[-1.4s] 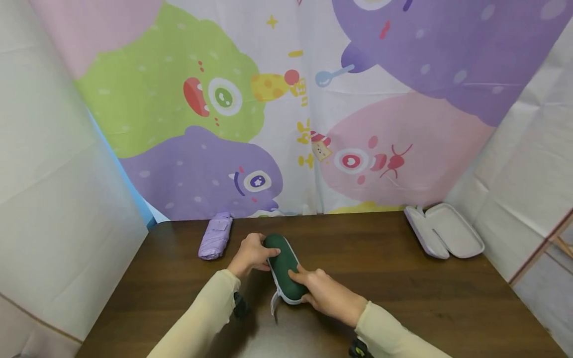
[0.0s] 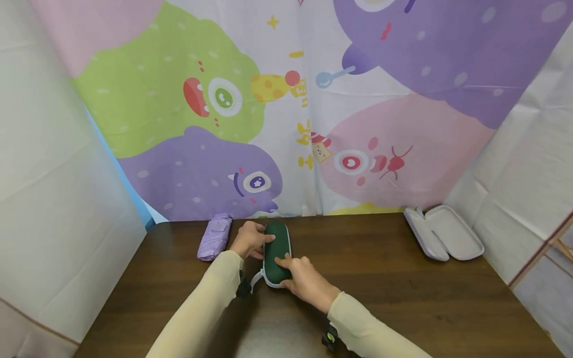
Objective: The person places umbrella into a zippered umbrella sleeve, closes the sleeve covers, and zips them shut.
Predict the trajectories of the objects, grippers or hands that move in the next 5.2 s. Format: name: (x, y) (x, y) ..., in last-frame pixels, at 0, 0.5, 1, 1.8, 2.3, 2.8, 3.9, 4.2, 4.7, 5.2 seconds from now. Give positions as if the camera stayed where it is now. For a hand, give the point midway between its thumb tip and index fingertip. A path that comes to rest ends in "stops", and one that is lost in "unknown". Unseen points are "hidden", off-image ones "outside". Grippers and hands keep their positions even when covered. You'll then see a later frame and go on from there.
dark green zippered case: (277, 253) (275, 245) (274, 240) stops
left hand: (267, 230) (268, 224) (268, 220) (266, 218) (266, 218) (264, 219) (269, 227) (278, 232) (292, 240) (303, 246)
right hand: (275, 265) (272, 258) (270, 253) (267, 250) (268, 249) (267, 250) (280, 256) (295, 260) (317, 260) (325, 252)

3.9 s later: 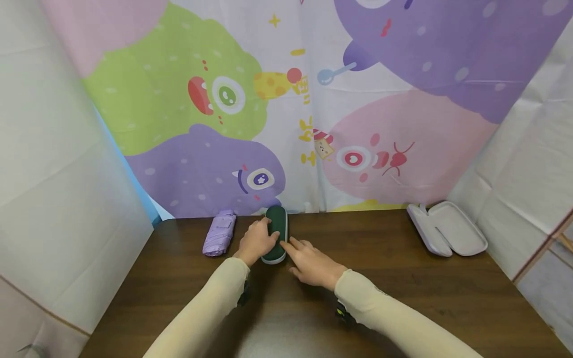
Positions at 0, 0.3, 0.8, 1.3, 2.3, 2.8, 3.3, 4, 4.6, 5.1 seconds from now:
lilac zippered case with gray lining: (446, 230) (446, 230) (446, 230) (446, 230) (446, 230) (446, 230) (446, 230) (441, 229) (439, 229) (432, 230)
left hand: (273, 224) (281, 228) (295, 236) (306, 242) (336, 255) (356, 257) (369, 260) (378, 260) (377, 260) unknown
right hand: (283, 252) (298, 255) (320, 255) (328, 248) (362, 230) (391, 220) (416, 207) (440, 212) (456, 227) (457, 234)

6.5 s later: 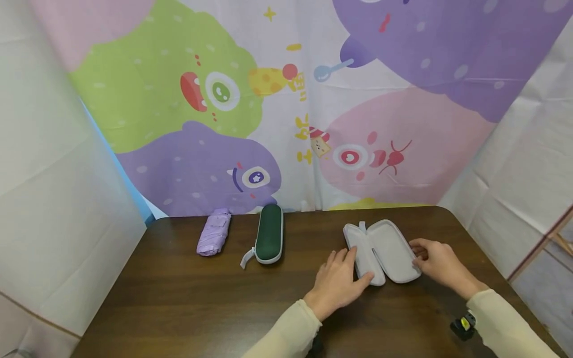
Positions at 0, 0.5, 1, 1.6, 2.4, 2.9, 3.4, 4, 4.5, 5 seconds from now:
lilac zippered case with gray lining: (380, 253) (372, 258) (368, 265) (362, 272) (346, 283) (335, 292) (329, 299) (319, 303) (313, 305) (310, 305)
left hand: (357, 255) (346, 263) (341, 269) (338, 267) (319, 280) (306, 288) (297, 295) (287, 288) (280, 290) (276, 284)
right hand: (402, 250) (393, 251) (381, 239) (374, 245) (360, 255) (352, 264) (346, 269) (339, 269) (332, 267) (328, 269)

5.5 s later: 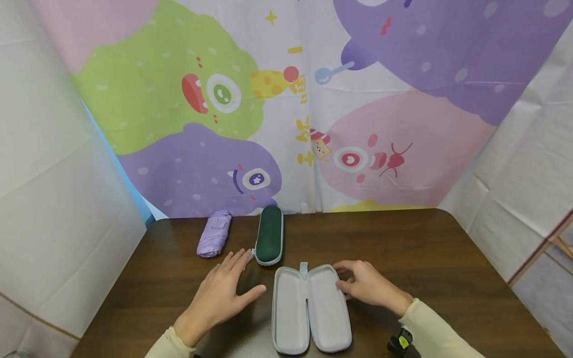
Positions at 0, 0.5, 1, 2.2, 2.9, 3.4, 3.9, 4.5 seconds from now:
left hand: (256, 264) (234, 240) (215, 224) (208, 232) (220, 234) (221, 231) (222, 235) (222, 236)

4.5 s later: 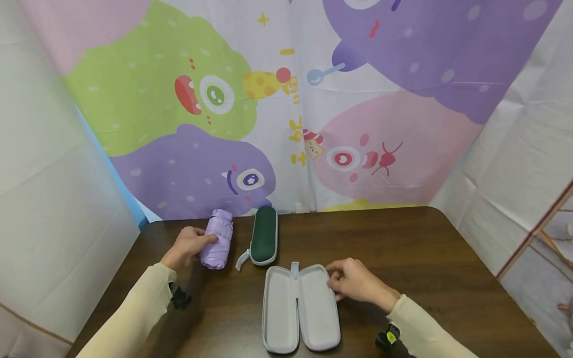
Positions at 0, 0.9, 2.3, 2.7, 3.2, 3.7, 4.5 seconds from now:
folded lilac umbrella: (218, 240) (229, 250) (259, 278) (264, 283) (271, 296) (277, 306) (279, 306)
left hand: (217, 237) (228, 245) (255, 271) (260, 274) (267, 289) (274, 299) (272, 297)

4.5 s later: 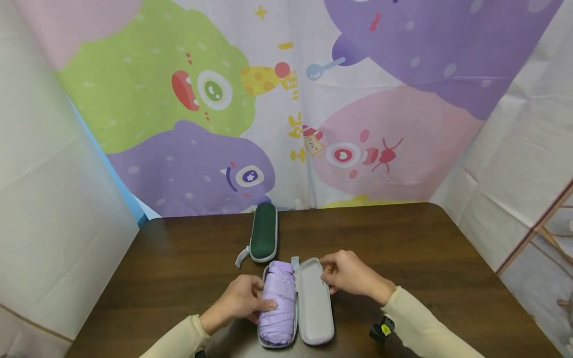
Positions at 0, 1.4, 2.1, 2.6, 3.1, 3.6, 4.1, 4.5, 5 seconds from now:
left hand: (271, 294) (266, 288) (271, 289) (275, 288) (275, 287) (275, 286) (274, 285) (267, 274) (284, 273)
right hand: (316, 264) (314, 268) (309, 271) (312, 275) (307, 276) (304, 281) (301, 285) stops

